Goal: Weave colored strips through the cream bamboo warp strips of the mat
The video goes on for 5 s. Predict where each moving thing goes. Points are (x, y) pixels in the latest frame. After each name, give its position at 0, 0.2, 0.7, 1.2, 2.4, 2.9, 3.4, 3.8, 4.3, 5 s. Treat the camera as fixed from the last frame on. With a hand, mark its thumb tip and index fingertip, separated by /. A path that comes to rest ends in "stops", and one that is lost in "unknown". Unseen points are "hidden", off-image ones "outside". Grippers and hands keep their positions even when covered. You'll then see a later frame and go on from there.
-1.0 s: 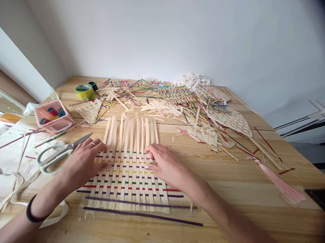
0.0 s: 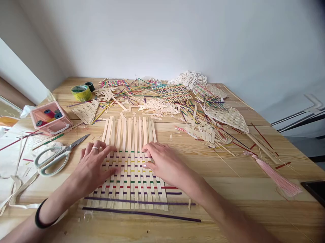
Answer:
left hand: (116, 165)/(116, 151) (116, 164)/(116, 151) (115, 164)/(116, 153) (117, 165)/(116, 152) (115, 164)/(116, 154) (111, 161)/(104, 148) (106, 166)/(104, 153) (105, 165)/(104, 155) (105, 164)/(109, 151) (107, 163)/(110, 155)

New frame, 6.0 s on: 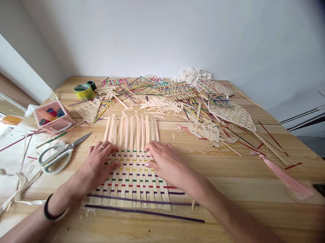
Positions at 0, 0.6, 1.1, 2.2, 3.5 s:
left hand: (118, 160)/(118, 154) (118, 159)/(118, 154) (118, 161)/(128, 153) (124, 163)/(130, 153) (109, 178)/(117, 165)
right hand: (149, 162)/(146, 156) (150, 162)/(146, 157) (148, 162)/(145, 155) (152, 161)/(145, 157) (135, 155)/(130, 156)

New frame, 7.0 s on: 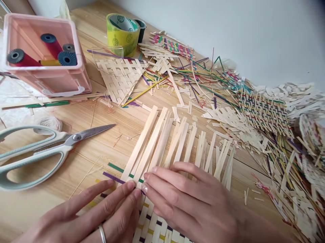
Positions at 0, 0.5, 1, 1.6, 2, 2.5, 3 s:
right hand: (156, 209)/(144, 193) (156, 214)/(142, 190) (154, 221)/(141, 193) outside outside unknown

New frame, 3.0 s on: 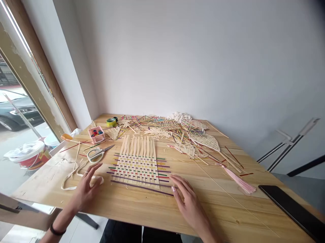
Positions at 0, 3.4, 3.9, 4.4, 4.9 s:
woven bamboo mat with colored strips: (138, 164) (133, 161) (136, 157) (138, 159) (139, 160)
left hand: (100, 176)/(103, 164) (114, 160)/(112, 158) unknown
right hand: (173, 187)/(168, 177) (162, 165)/(158, 164) (162, 162)/(160, 164) (164, 155)/(162, 159) (165, 156)/(165, 158)

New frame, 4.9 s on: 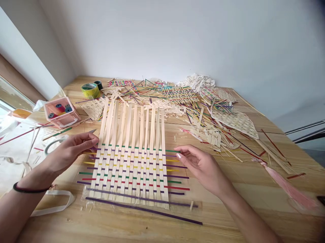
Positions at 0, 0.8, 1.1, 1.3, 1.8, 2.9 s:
woven bamboo mat with colored strips: (131, 159) (130, 159) (131, 159) (133, 159) (133, 161) (123, 159)
left hand: (99, 142)/(99, 146) (100, 145)/(99, 149) (100, 144)/(100, 148) (101, 143)/(100, 150) (104, 151)/(104, 152) (101, 149)/(99, 139)
right hand: (177, 155)/(175, 153) (178, 152)/(173, 150) (176, 152)/(172, 151) (175, 153)/(170, 152) (175, 153)/(170, 153) (110, 156)/(110, 155)

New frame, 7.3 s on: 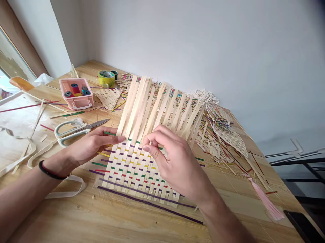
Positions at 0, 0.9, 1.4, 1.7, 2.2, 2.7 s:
right hand: (147, 143)/(148, 152) (168, 125)/(166, 138) (221, 106)/(223, 107) (214, 112)/(215, 112) (203, 113)/(203, 113) (199, 114)/(197, 112)

